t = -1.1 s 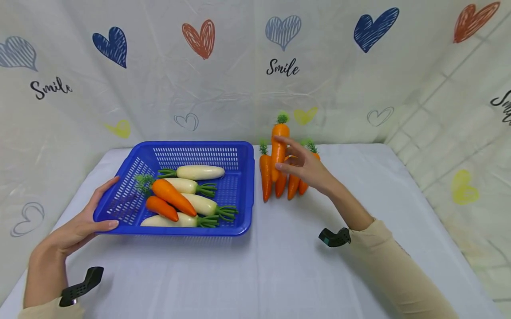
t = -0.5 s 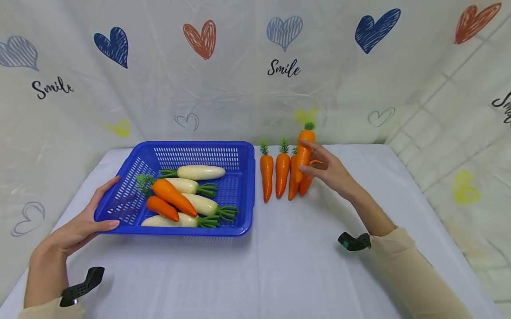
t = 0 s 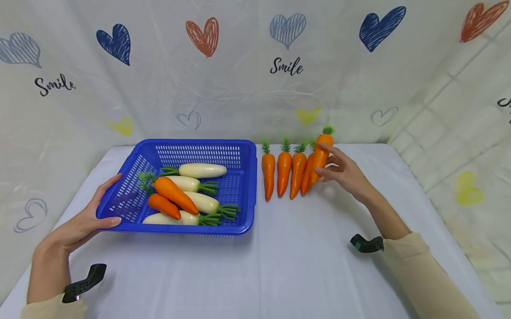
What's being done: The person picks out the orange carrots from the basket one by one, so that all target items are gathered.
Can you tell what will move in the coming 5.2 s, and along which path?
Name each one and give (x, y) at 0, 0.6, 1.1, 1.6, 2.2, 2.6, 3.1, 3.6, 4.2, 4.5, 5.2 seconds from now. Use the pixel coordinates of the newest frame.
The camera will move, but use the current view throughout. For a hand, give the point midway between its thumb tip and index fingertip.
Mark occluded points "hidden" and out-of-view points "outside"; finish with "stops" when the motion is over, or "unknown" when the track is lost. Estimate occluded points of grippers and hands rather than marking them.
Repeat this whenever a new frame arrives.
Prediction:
orange toy carrot: (322, 155) (327, 165) (328, 169) stops
right hand: (324, 159) (330, 166) (333, 168) (334, 167) (332, 168) (330, 161) (316, 158) (300, 158) (283, 158) (274, 159) (256, 162)

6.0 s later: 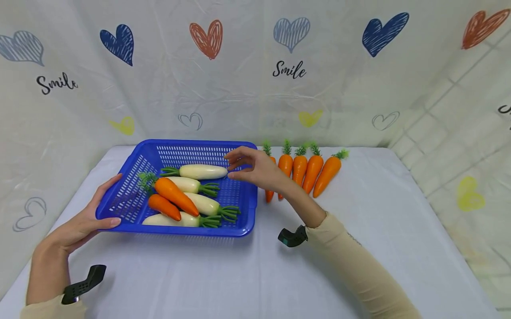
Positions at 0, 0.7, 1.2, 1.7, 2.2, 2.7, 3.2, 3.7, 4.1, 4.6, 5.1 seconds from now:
orange toy carrot: (175, 195) (175, 195) (175, 195) (175, 195) (175, 195) (173, 194) (170, 196) (173, 192) (181, 180) (189, 169) (201, 159)
right hand: (234, 167) (213, 173) (203, 182) (199, 189) (193, 196) (187, 202) (180, 210) (185, 205) (190, 194) (197, 184) (207, 174)

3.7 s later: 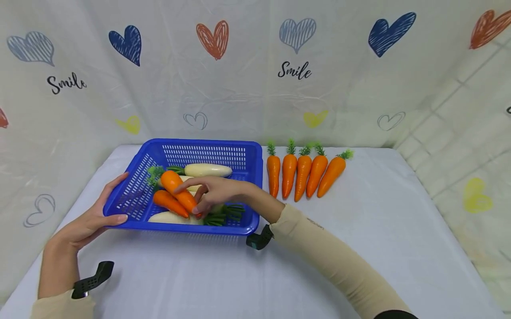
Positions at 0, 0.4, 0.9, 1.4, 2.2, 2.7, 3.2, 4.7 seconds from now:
orange toy carrot: (179, 191) (187, 179) (195, 168) (207, 159) (223, 150) (233, 147) (245, 145) (277, 147)
right hand: (190, 204) (196, 193) (202, 183) (212, 173) (228, 166) (239, 162) (250, 159) (283, 159)

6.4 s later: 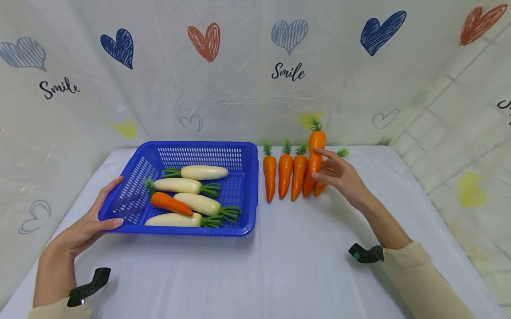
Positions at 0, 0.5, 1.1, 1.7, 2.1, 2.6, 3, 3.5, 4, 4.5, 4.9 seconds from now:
orange toy carrot: (316, 155) (331, 158) (347, 163) (347, 171) (346, 173) stops
right hand: (321, 163) (336, 166) (351, 171) (352, 176) (349, 177) (347, 179) (347, 176) (343, 168) (324, 164) (302, 161) (291, 161)

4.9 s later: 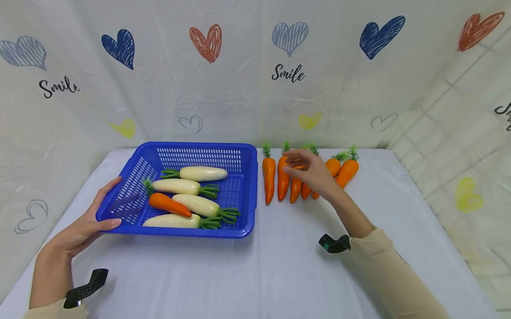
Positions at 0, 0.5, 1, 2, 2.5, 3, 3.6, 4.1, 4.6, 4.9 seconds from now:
right hand: (291, 163) (279, 165) (267, 166) (239, 170) (225, 173) (216, 178) (206, 182) (195, 195) (187, 203) (185, 206)

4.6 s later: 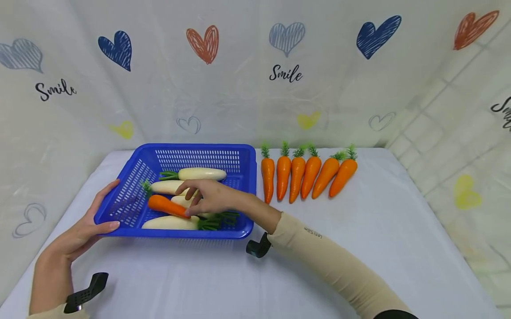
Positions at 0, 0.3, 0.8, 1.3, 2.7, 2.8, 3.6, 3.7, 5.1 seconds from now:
orange toy carrot: (168, 206) (167, 206) (166, 205) (163, 208) (197, 166) (202, 161) (228, 147) (232, 146) (270, 146)
right hand: (186, 204) (184, 207) (182, 207) (185, 208) (201, 177) (205, 173) (226, 159) (230, 158) (270, 158)

